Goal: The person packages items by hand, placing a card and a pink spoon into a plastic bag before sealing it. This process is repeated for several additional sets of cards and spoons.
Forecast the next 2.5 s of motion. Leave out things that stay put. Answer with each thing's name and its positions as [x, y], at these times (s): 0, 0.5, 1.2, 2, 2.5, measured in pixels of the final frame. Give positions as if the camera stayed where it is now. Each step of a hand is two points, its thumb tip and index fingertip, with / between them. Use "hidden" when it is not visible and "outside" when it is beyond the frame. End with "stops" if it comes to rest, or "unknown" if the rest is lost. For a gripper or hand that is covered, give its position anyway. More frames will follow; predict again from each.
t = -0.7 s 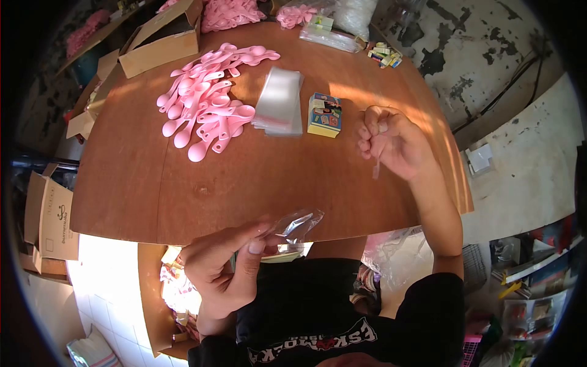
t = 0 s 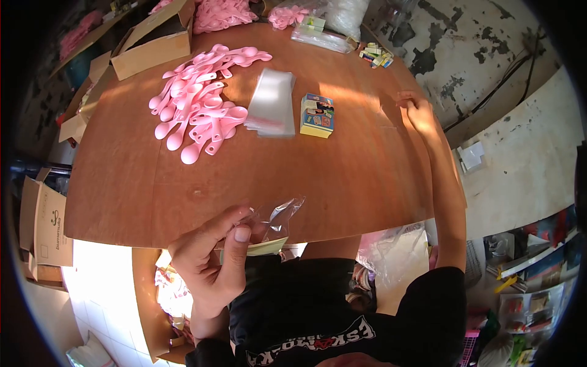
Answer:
clear plastic bag with yellow card: [270, 233] [283, 231] [296, 208] [296, 145] [282, 194]
left hand: [244, 227]/[247, 210] [264, 225]/[264, 207] [280, 197]/[282, 187] [265, 187]/[234, 141] [281, 201]/[262, 154]
right hand: [406, 103]/[398, 98] [407, 110]/[402, 109] [377, 113]/[365, 109] [314, 115]/[315, 111] [291, 177]/[284, 148]

